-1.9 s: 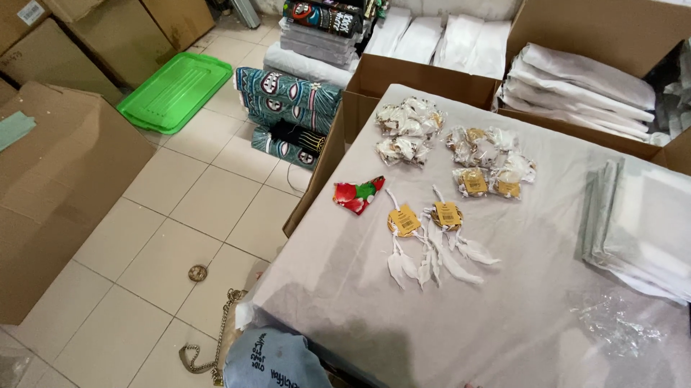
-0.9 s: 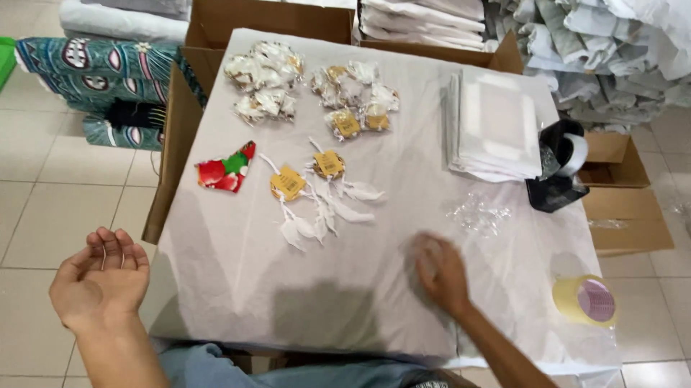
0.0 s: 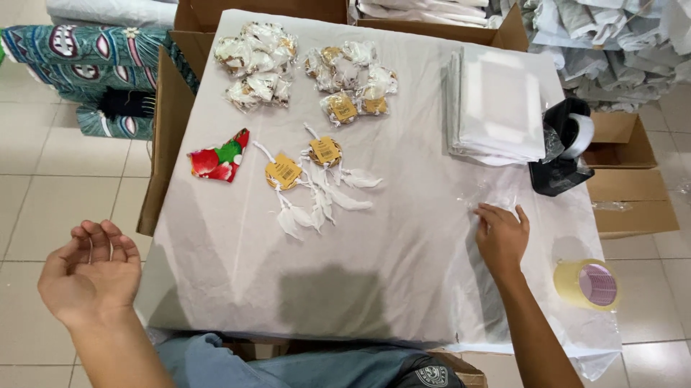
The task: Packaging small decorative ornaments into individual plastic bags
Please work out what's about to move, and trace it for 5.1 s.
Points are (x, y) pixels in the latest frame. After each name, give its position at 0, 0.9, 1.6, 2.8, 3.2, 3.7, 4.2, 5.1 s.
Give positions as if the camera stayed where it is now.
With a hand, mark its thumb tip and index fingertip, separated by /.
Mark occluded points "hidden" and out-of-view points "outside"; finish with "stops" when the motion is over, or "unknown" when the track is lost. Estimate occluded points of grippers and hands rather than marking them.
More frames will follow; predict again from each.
small clear plastic bag: (486, 199) (484, 192) (313, 252) (314, 255) (318, 251) (319, 243) (331, 235) (327, 272)
left hand: (78, 246)/(76, 236) (122, 214)/(120, 215) (317, 244)/(324, 243) (307, 246)/(333, 237) (328, 248)/(328, 226) (319, 246)/(329, 247) (334, 255)/(340, 253) (337, 255)/(335, 258)
right hand: (486, 219)/(476, 212) (487, 204)/(507, 209) (380, 252)/(379, 240) (374, 241)/(378, 225) (375, 238)/(378, 227) (379, 236)/(380, 239) (379, 237)/(380, 246) (368, 263)/(374, 263)

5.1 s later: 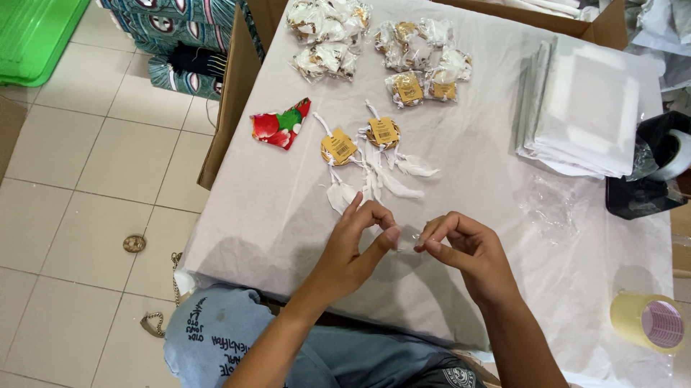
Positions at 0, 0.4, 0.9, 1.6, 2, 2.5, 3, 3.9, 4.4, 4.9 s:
small clear plastic bag: (407, 241) (401, 257) (402, 268) (415, 273) (413, 262) (418, 265) (416, 271) (419, 268) (420, 254) (414, 252)
left hand: (400, 231)/(394, 234) (400, 231)/(393, 235) (394, 231)/(389, 242) (393, 231)/(390, 239) (391, 230)/(388, 240) (399, 228)/(396, 243) (397, 232)/(394, 242) (400, 245)/(403, 236) (407, 243)/(407, 242) (408, 250)/(409, 249)
right hand: (424, 246)/(430, 247) (429, 245)/(437, 244) (428, 249)/(433, 235) (443, 236)/(446, 226) (444, 234)/(451, 224) (450, 235)/(453, 226) (449, 236)/(452, 224) (452, 252)/(450, 229) (440, 251)/(438, 228) (422, 257)/(417, 252)

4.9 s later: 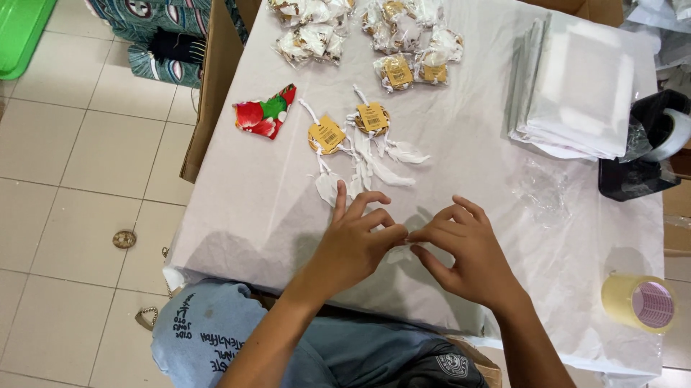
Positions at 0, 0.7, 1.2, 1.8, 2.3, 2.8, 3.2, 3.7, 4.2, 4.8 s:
small clear plastic bag: (408, 241) (404, 237) (385, 251) (397, 221) (490, 204) stops
white feather dreamcatcher with yellow tag: (371, 120) (371, 120) (371, 120) (371, 120) (371, 120) (371, 120) (377, 133) (382, 172) (379, 217) (384, 206)
left hand: (402, 240)/(404, 238) (414, 275)/(422, 221) (386, 266)/(397, 221) (404, 268)/(412, 200) (354, 233)/(352, 185) (304, 224)/(287, 197) (308, 222)/(293, 198) (338, 185)/(327, 152) (365, 213)/(361, 203) (348, 197)/(339, 171)
right hand: (416, 247)/(411, 242) (419, 253)/(398, 242) (403, 268)/(377, 258) (399, 257)/(405, 233) (478, 222)/(475, 223) (404, 158)/(406, 148) (372, 139)/(383, 118) (390, 163)/(385, 139) (386, 177)/(382, 183) (395, 163)/(394, 163)

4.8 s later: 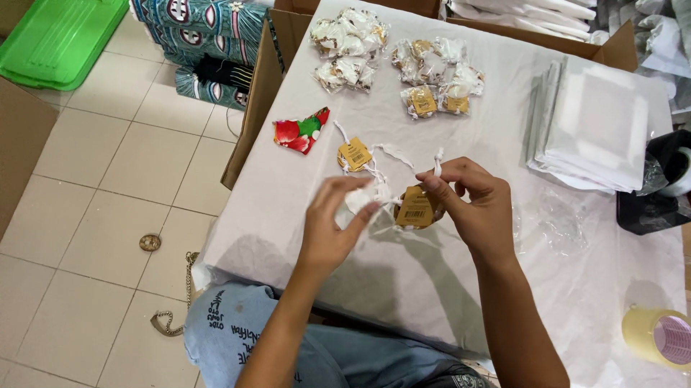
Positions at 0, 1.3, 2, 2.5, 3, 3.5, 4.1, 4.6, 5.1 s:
small clear plastic bag: (515, 228) (515, 228) (515, 228) (515, 228) (515, 228) (515, 228) (505, 189) (471, 200) (414, 218)
white feather dreamcatcher with yellow tag: (416, 209) (404, 252) (403, 265) (409, 261) (458, 263) (488, 254) (484, 227) (424, 282) (427, 223)
left hand: (378, 205)/(371, 182) (401, 203)/(405, 222) (408, 265)/(419, 244) (399, 264)/(405, 239) (407, 242)/(385, 189) (385, 220)/(364, 186) (387, 224)/(377, 188) (400, 240)/(414, 213) (395, 242)/(391, 203)
right hand: (422, 178)/(421, 178) (415, 223)/(410, 218) (403, 251)/(385, 235) (411, 255)/(403, 239) (463, 254)/(460, 243) (495, 257)/(502, 251) (489, 225)/(488, 217) (415, 268)/(402, 254) (436, 221)/(454, 213)

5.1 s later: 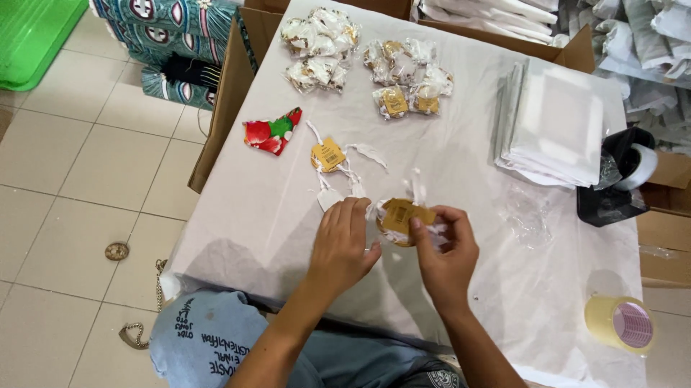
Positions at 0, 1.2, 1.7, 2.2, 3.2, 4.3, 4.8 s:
small clear plastic bag: (389, 216) (397, 219) (399, 228) (402, 230) (391, 235) (381, 224) (365, 211)
white feather dreamcatcher with yellow tag: (405, 221) (400, 224) (406, 229) (408, 231) (402, 236) (402, 225) (405, 216)
left hand: (374, 241)/(370, 202) (375, 238)/(383, 208) (387, 242)/(387, 211) (390, 242)/(389, 220) (390, 237)/(388, 218) (388, 228)/(394, 220) (390, 238)/(399, 231)
right hand: (413, 218)/(431, 210) (409, 227)/(417, 212) (413, 231)/(421, 210) (410, 230)/(418, 213) (401, 226)/(404, 213) (418, 230)/(408, 227) (422, 221)/(427, 211)

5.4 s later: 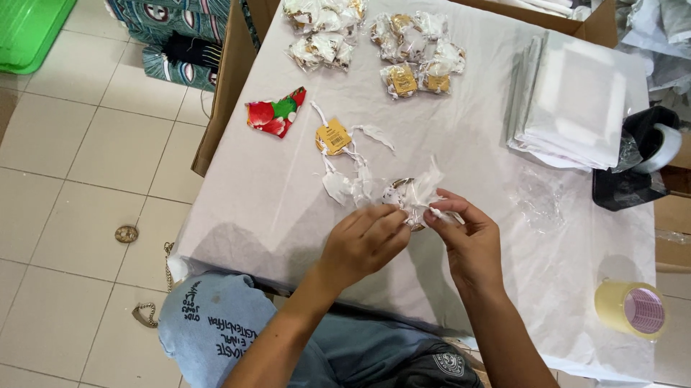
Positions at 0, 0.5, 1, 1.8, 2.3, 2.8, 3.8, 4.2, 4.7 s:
small clear plastic bag: (387, 196) (396, 207) (396, 210) (399, 214) (399, 217) (387, 216) (389, 234) stops
white feather dreamcatcher with yellow tag: (411, 202) (400, 212) (401, 216) (408, 219) (405, 222) (391, 219) (394, 233) stops
left hand: (407, 227)/(406, 227) (402, 235)/(403, 200) (400, 239)/(393, 203) (397, 233)/(399, 206) (401, 235)/(403, 199) (408, 253)/(384, 168) (396, 246)/(389, 223) stops
right hand: (428, 214)/(435, 207) (415, 226)/(422, 215) (416, 221)/(421, 210) (412, 216)/(430, 191) (405, 226)/(419, 220) (406, 226)/(417, 220) (430, 231)/(421, 216) (415, 221)/(414, 213) (418, 219)/(423, 212)

